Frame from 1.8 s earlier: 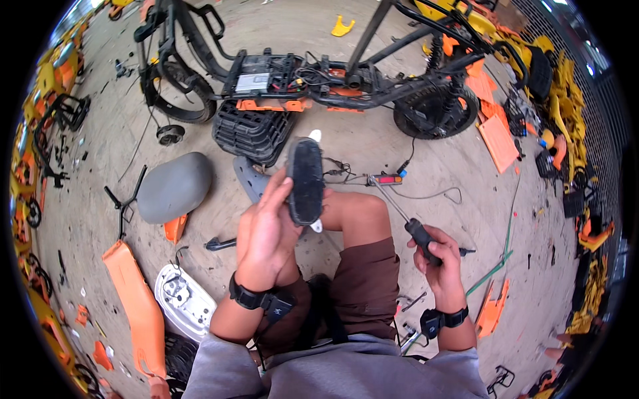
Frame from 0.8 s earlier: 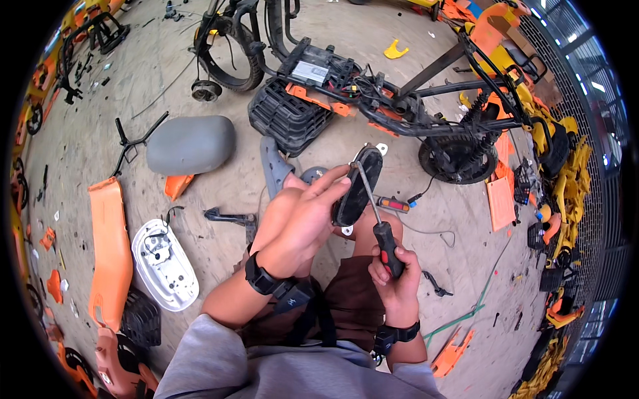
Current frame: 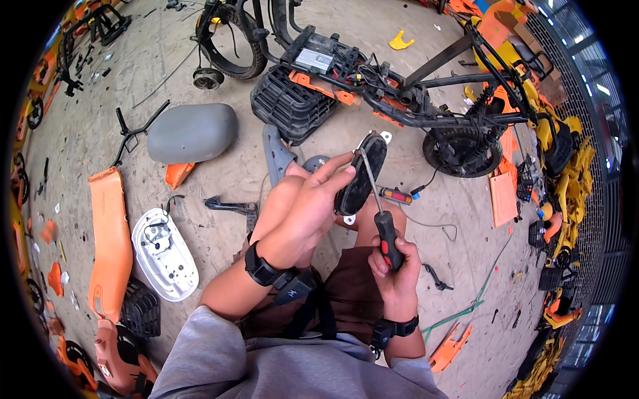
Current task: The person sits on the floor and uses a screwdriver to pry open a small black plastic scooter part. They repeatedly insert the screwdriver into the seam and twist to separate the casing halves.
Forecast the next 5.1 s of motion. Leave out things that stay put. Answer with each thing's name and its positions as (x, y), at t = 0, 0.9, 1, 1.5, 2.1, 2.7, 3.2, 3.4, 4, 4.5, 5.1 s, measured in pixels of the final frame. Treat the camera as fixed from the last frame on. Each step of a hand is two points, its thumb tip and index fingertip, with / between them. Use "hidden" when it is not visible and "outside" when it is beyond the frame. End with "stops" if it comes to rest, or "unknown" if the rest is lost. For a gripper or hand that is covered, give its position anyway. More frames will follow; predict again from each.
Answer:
black oval plastic scooter part with white tabs: (361, 176) (361, 177) (361, 176) (360, 176) (361, 177) (361, 177) (360, 176) (359, 177) (366, 173) (366, 177) (372, 183)
screwdriver with black and red handle: (381, 211) (380, 209) (378, 208) (380, 210) (380, 210) (384, 213) (385, 214) (384, 216) (419, 226) (418, 223) (420, 228)
left hand: (349, 170)/(356, 161) (350, 172)/(361, 162) (350, 173)/(362, 162) (352, 169)/(361, 158) (351, 175)/(361, 163) (352, 171)/(363, 158) (354, 172)/(362, 157) (354, 173)/(362, 158) (365, 190)/(366, 166) (362, 197)/(367, 168) (368, 201)/(375, 173)
right hand: (402, 240)/(381, 225) (398, 238)/(380, 220) (397, 237)/(380, 219) (395, 240)/(387, 221) (393, 240)/(389, 220) (394, 243)/(392, 224) (389, 249)/(397, 230) (389, 249)/(399, 231) (430, 261)/(451, 234) (454, 253)/(463, 237) (456, 260)/(472, 242)

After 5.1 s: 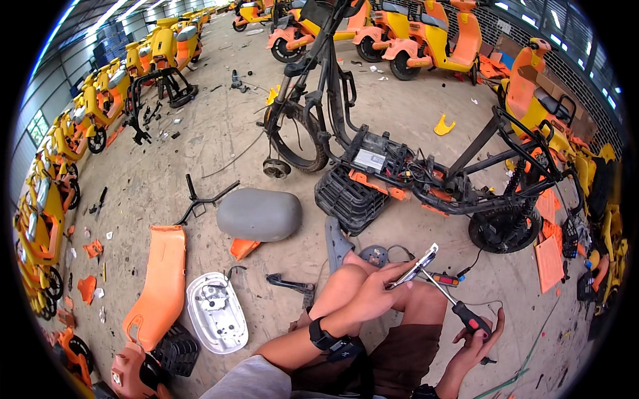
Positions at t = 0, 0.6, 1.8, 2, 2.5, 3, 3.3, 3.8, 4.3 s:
screwdriver with black and red handle: (455, 303) (466, 298) (467, 295) (464, 296) (465, 296) (464, 298) stops

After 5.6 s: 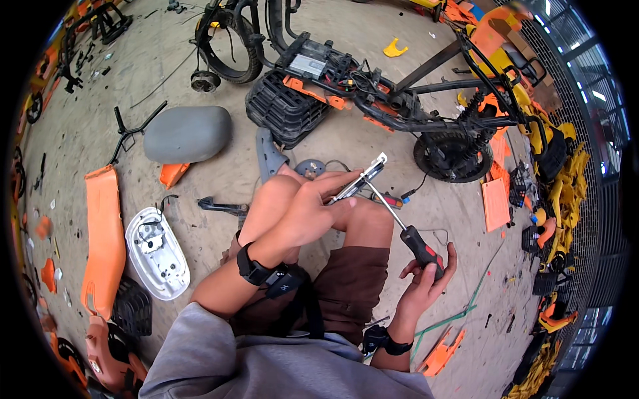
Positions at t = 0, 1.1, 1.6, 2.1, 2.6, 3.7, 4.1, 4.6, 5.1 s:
black oval plastic scooter part with white tabs: (358, 181) (358, 183) (356, 183) (354, 180) (335, 175) (301, 162) (312, 165) (313, 165) (319, 169)
screwdriver with black and red handle: (405, 229) (402, 233) (400, 233) (393, 228) (433, 230) (374, 245) (368, 237) (378, 237) (392, 242)
left hand: (353, 203)/(361, 172) (352, 204)/(360, 175) (351, 204)/(359, 174) (349, 205)/(358, 173) (334, 181)/(330, 159) (285, 143)/(307, 142) (295, 149)/(319, 153) (296, 150)/(320, 155) (303, 156)/(315, 147)
right hand: (433, 261)/(451, 244) (436, 261)/(426, 254) (427, 262)/(422, 261) (425, 250)/(404, 256) (454, 256)/(445, 253) (372, 254)/(380, 249) (366, 244)/(374, 238) (380, 249)/(387, 242) (400, 254)/(401, 250)

